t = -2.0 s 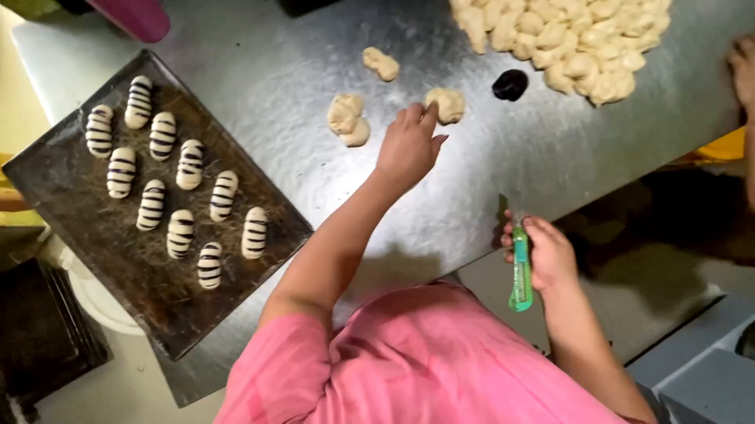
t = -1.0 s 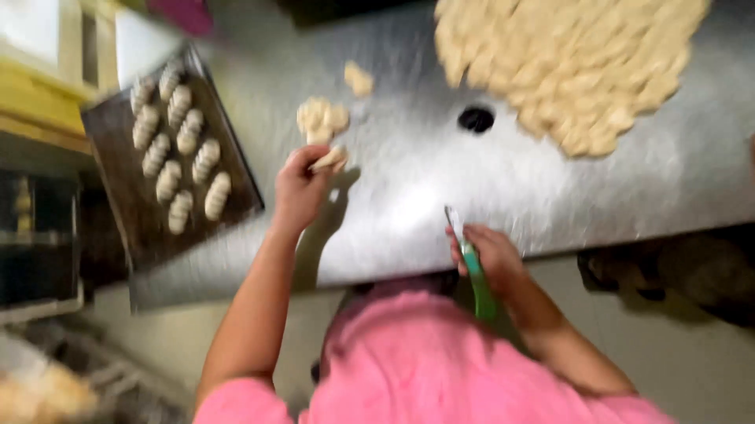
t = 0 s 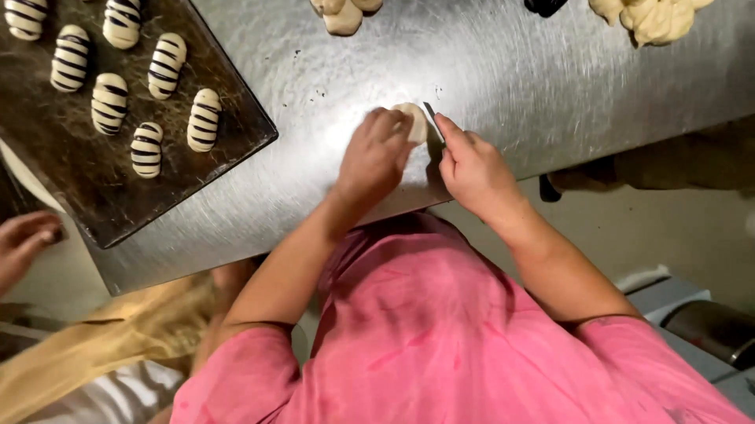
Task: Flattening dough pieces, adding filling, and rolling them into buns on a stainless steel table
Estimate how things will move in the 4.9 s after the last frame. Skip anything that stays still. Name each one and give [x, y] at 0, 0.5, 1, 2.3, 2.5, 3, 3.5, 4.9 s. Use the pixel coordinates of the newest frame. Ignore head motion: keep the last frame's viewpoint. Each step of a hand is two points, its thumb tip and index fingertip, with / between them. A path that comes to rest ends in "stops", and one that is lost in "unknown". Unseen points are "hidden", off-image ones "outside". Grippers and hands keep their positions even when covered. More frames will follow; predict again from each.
green-handled knife: [446, 139] [420, 151] [419, 170] [530, 71] [530, 71] [530, 71] hidden [562, 99]
dough piece (striped bun): [408, 122] [410, 121] [413, 126] [415, 137] [411, 134] [412, 140] [99, 188] [110, 197]
left hand: [417, 142]/[412, 119] [409, 146]/[401, 121] [395, 148]/[393, 135] [425, 153]/[406, 138] [430, 156]/[402, 138] [429, 165]/[411, 122] [124, 186]/[94, 178] [465, 135]/[450, 91]
right hand: [447, 151]/[435, 117] [421, 165]/[414, 124] [428, 191]/[422, 155] [417, 155]/[412, 128] [425, 148]/[425, 132] [464, 129]/[465, 80] unknown

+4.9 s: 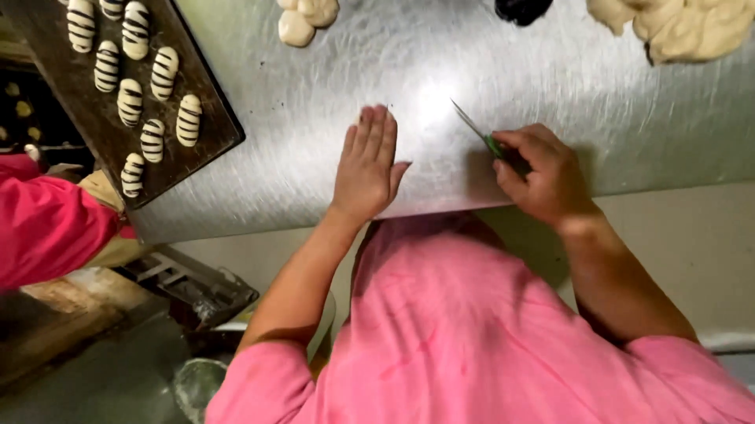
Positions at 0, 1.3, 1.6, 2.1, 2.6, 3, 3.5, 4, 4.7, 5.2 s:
green-handled knife: [493, 145] [392, 161] [387, 165] [373, 146] [378, 163] [505, 141] [517, 105] [517, 105] [517, 105] [504, 93]
dough piece (striped bun): [375, 120] [374, 132] [366, 138] [370, 133] [368, 136] [364, 137] [378, 180] [370, 158] [386, 162] [114, 132]
left hand: [411, 166]/[393, 122] [366, 157]/[362, 124] [354, 157]/[355, 131] [350, 157]/[353, 132] [339, 153]/[347, 137] [345, 148]/[347, 121] [376, 193]/[370, 165] [377, 176]/[355, 147] [393, 166]/[383, 154] [121, 136]/[110, 130]
right hand: [493, 168]/[492, 139] [378, 206]/[377, 160] [370, 206]/[373, 162] [357, 190]/[359, 145] [356, 205]/[358, 161] [406, 142]/[403, 123] [376, 199]/[375, 172] [377, 171]/[371, 148] [391, 160]/[365, 116] [453, 118]/[470, 74]

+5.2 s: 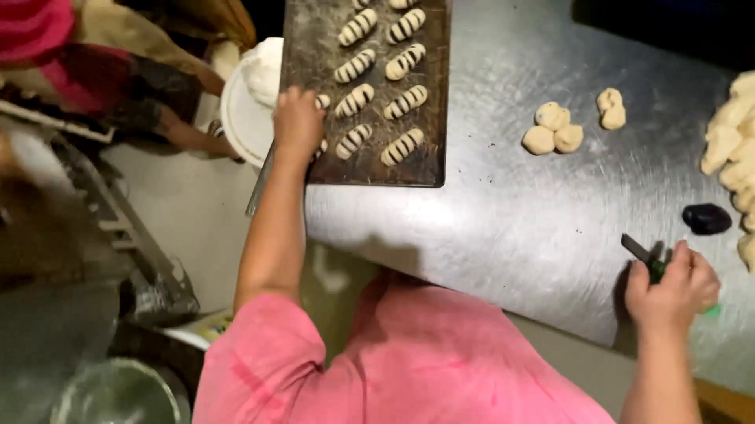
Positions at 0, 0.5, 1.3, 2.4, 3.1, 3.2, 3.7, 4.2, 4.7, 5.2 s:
green-handled knife: [656, 266] [626, 291] [690, 311] [546, 247] [541, 239] [533, 265] [570, 287] [687, 269] [687, 269] [669, 255]
dough piece (striped bun): [539, 140] [540, 141] [553, 243] [553, 241] [555, 243] [551, 246] [551, 243] [549, 254] [565, 264] [563, 250]
left hand: [327, 112]/[318, 101] [538, 162]/[536, 127] [549, 267]/[574, 234] [534, 256]/[544, 233] [529, 249]/[536, 241] [528, 248]/[535, 242] [523, 250]/[530, 240] [546, 270]/[548, 250] [556, 282]/[569, 259] [561, 257]/[553, 255]
right hand: [638, 267]/[677, 247] [628, 300]/[642, 289] [699, 332]/[706, 317] [554, 278]/[559, 245] [537, 283]/[548, 251] [537, 297]/[548, 264] [576, 318]/[591, 285] [557, 257]/[555, 255] [562, 286]/[567, 253] [656, 270]/[664, 251]

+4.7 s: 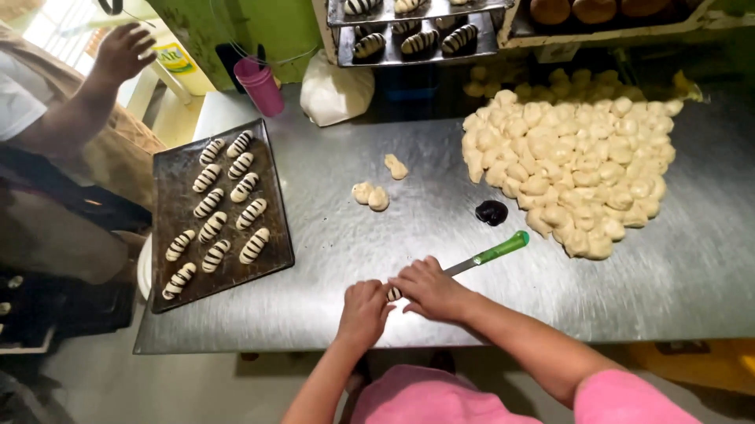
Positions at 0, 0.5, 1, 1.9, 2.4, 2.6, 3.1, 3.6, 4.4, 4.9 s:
green-handled knife: [487, 254] [474, 254] [487, 296] [545, 343] [508, 317] [488, 295] [418, 279] [429, 303] [430, 314] [481, 263]
dough piece (striped bun): [395, 292] [400, 283] [181, 217] stops
dough piece (striped bun): [363, 192] [363, 192] [363, 192] [341, 156] [401, 282] [400, 279] [396, 271] [390, 267] [390, 269] [396, 272]
left hand: [395, 309]/[392, 287] [399, 289]/[396, 290] [185, 217]/[173, 211] [345, 157]/[331, 144] [424, 310]/[416, 277] [420, 302]/[417, 269] [406, 286]/[404, 262] [389, 291]/[392, 269] [380, 295]/[383, 275] [400, 280]/[398, 263]
right hand: [402, 311]/[389, 283] [471, 270]/[467, 253] [485, 295]/[485, 282] [549, 342]/[548, 329] [503, 307]/[507, 283] [478, 289]/[481, 262] [418, 305]/[414, 272] [418, 324]/[414, 292] [422, 326]/[420, 293] [400, 275]/[400, 262]

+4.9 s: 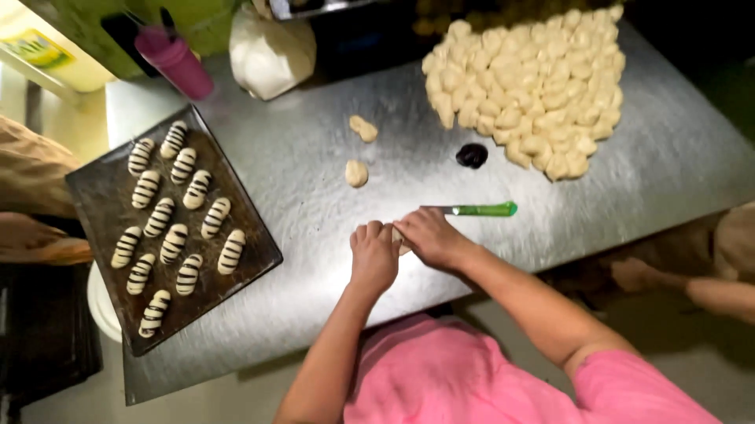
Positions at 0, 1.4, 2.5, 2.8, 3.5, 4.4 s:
green-handled knife: [470, 210] [470, 210] [472, 203] [470, 223] [476, 250] [450, 254]
dough piece (striped bun): [399, 239] [400, 247] [168, 201] [120, 199] [113, 209] [113, 209]
dough piece (striped bun): [356, 173] [356, 173] [356, 173] [356, 173] [383, 212] [387, 236]
left hand: [399, 245]/[391, 228] [416, 258]/[397, 238] [151, 209]/[164, 207] [131, 198]/[91, 180] [386, 210]/[378, 188] [414, 275]/[394, 232]
right hand: [399, 241]/[394, 227] [407, 258]/[408, 239] [484, 214]/[480, 198] [474, 234]/[472, 219] [484, 257]/[475, 242] [471, 266]/[453, 251]

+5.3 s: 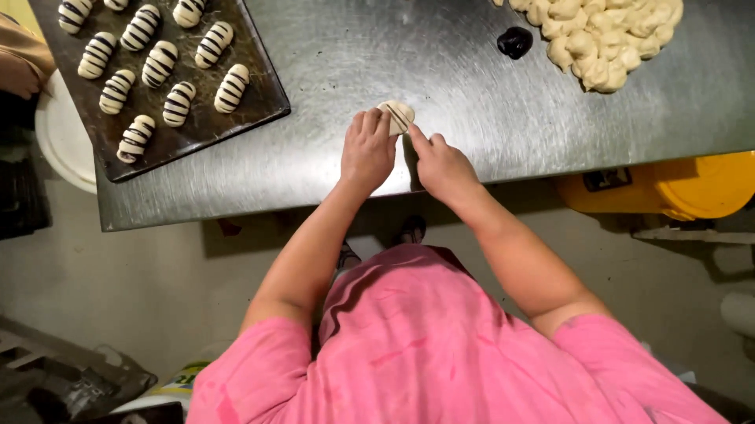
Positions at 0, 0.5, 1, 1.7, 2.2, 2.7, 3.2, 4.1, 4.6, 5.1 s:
green-handled knife: [408, 132] [416, 152] [399, 146] [511, 77] stops
dark baking tray: [165, 65] [165, 65] [165, 65] [165, 65] [165, 65] [165, 65] [165, 65] [165, 65] [165, 65] [160, 34]
dough piece (striped bun): [395, 117] [395, 119] [395, 118] [386, 109] [416, 144] [404, 134] [411, 131] outside outside outside
left hand: [397, 134]/[388, 112] [391, 136]/[384, 122] [385, 139]/[383, 134] [389, 109]/[384, 110] [428, 152]/[407, 135] [417, 145]/[394, 129] [425, 148]/[389, 119] outside outside [104, 145]/[95, 143]
right hand: [431, 158]/[416, 128] [435, 180]/[417, 146] [422, 179]/[406, 142] [391, 114]/[378, 101] [426, 154]/[417, 136] [415, 148]/[404, 125] [434, 147]/[416, 107] [422, 117]/[429, 88] [355, 97]/[356, 75] [243, 55]/[255, 48]

